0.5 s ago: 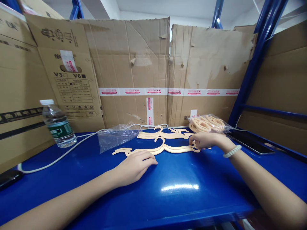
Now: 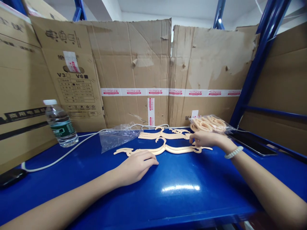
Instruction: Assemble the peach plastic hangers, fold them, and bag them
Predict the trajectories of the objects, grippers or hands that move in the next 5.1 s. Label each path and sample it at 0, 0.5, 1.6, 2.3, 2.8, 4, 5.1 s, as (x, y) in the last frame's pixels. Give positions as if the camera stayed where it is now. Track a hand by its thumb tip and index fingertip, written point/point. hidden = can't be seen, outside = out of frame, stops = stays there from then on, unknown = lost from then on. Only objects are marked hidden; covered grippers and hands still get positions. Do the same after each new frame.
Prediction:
peach plastic hanger: (162, 135) (162, 135) (162, 135) (162, 135) (162, 136) (165, 127) (163, 131)
peach hanger end piece: (180, 132) (179, 131) (158, 128) (153, 144) (147, 147) (127, 135) (127, 137)
left hand: (151, 164)/(159, 166) (151, 163)/(159, 166) (148, 144)/(158, 149) (149, 154)/(157, 153) (144, 150)/(150, 147) (138, 136)/(135, 135) (135, 142)/(132, 140)
right hand: (199, 143)/(191, 144) (185, 135)/(182, 131) (175, 138)/(162, 131) (172, 141)/(163, 139) (179, 139)/(178, 139) (182, 132)/(181, 132) (182, 132)/(179, 133)

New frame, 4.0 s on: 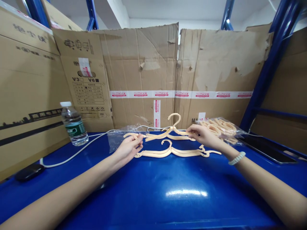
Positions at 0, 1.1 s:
left hand: (145, 137)/(142, 136) (142, 143)/(139, 141)

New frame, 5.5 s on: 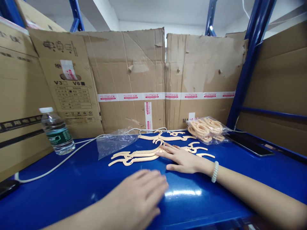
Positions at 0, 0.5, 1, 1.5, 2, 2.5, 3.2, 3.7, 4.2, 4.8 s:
peach plastic hanger: (159, 137) (159, 137) (159, 137) (159, 137) (159, 137) (159, 137) (159, 137) (159, 137) (159, 137) (166, 126)
peach hanger end piece: (177, 134) (177, 134) (177, 134) (177, 134) (177, 134) (174, 134) (170, 134) (148, 158) (135, 155) (114, 152)
left hand: (157, 204)/(166, 179) (152, 179)/(154, 159) (151, 176)/(154, 163) (150, 176)/(155, 165) (149, 172)/(155, 171) (148, 173)/(155, 173) (152, 167)/(155, 166) (154, 165)/(150, 168) (149, 158)/(146, 163) (136, 153)/(134, 155)
right hand: (166, 170)/(156, 153) (168, 167)/(158, 152) (179, 155)/(178, 158) (186, 152)/(185, 155) (181, 136)/(181, 137) (177, 134)/(177, 132) (174, 134)/(174, 135) (160, 146)/(154, 147) (167, 139)/(169, 140) (176, 135)/(172, 132)

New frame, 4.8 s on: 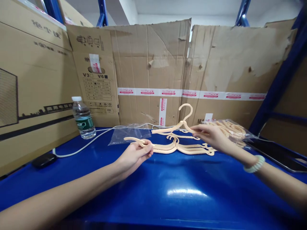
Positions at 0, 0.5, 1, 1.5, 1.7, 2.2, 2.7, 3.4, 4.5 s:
peach plastic hanger: (183, 123) (181, 146) (182, 151) (180, 147) (180, 139) (176, 152) (177, 149) stops
peach hanger end piece: (137, 141) (139, 146) (139, 146) (133, 145) (132, 145) (137, 156) (137, 153) (138, 149) (138, 149)
left hand: (155, 146)/(151, 147) (151, 150)/(147, 151) (151, 152)/(145, 154) (147, 151)/(140, 151) (146, 149)/(142, 147) (161, 188)/(173, 180) (160, 180)/(165, 163) (157, 177)/(163, 161) (153, 167)/(153, 175)
right hand: (193, 134)/(189, 130) (197, 150)/(193, 149) (197, 153)/(193, 155) (194, 157)/(187, 154) (194, 153)/(188, 148) (192, 159)/(191, 161) (194, 156)/(191, 156) (198, 157)/(200, 160) (192, 164)/(196, 167)

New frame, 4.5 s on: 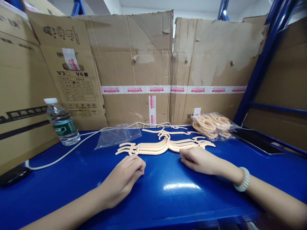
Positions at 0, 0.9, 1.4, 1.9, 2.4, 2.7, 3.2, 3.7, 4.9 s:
peach plastic hanger: (163, 131) (163, 131) (163, 131) (163, 131) (163, 131) (163, 131) (163, 131) (163, 131) (169, 134)
peach hanger end piece: (179, 128) (179, 128) (177, 126) (173, 126) (171, 134) (164, 143) (159, 152) (153, 148) (123, 145)
left hand: (141, 168)/(142, 177) (139, 173)/(138, 180) (150, 175)/(155, 177) (152, 173)/(154, 176) (151, 165)/(150, 164) (153, 166)/(151, 163) (161, 160)/(160, 158) (159, 160)/(158, 156) (139, 145)/(136, 147)
right hand: (183, 160)/(186, 162) (184, 157)/(187, 159) (176, 128)/(179, 126) (171, 127)/(173, 125) (171, 138)/(171, 136) (165, 151)/(164, 151) (161, 158)/(161, 161) (176, 131)/(172, 129) (190, 137)/(191, 139)

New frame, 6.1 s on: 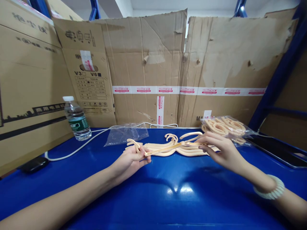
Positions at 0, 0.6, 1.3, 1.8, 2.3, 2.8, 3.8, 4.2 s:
peach plastic hanger: (173, 142) (173, 142) (173, 142) (173, 142) (173, 140) (170, 132) stops
peach plastic hanger: (174, 145) (174, 145) (174, 145) (174, 145) (174, 143) (171, 134) stops
peach plastic hanger: (176, 149) (176, 149) (176, 149) (176, 149) (175, 145) (171, 136) stops
peach plastic hanger: (179, 144) (178, 142) (178, 138) (178, 152) (175, 148) (172, 138) stops
peach hanger end piece: (135, 147) (135, 147) (135, 147) (135, 147) (135, 144) (137, 136) stops
peach hanger end piece: (134, 150) (134, 150) (134, 150) (134, 150) (134, 148) (136, 138) stops
peach hanger end piece: (137, 146) (132, 145) (137, 158) (132, 156) (132, 151) (135, 141) stops
left hand: (150, 149)/(147, 152) (148, 153)/(141, 152) (160, 184)/(164, 187) (157, 177)/(163, 167) (158, 174)/(157, 151) (159, 156)/(156, 140) stops
right hand: (202, 145)/(197, 146) (200, 149)/(194, 149) (198, 150)/(198, 149) (199, 159)/(196, 157) (182, 157)/(180, 142) (178, 143)/(176, 134) stops

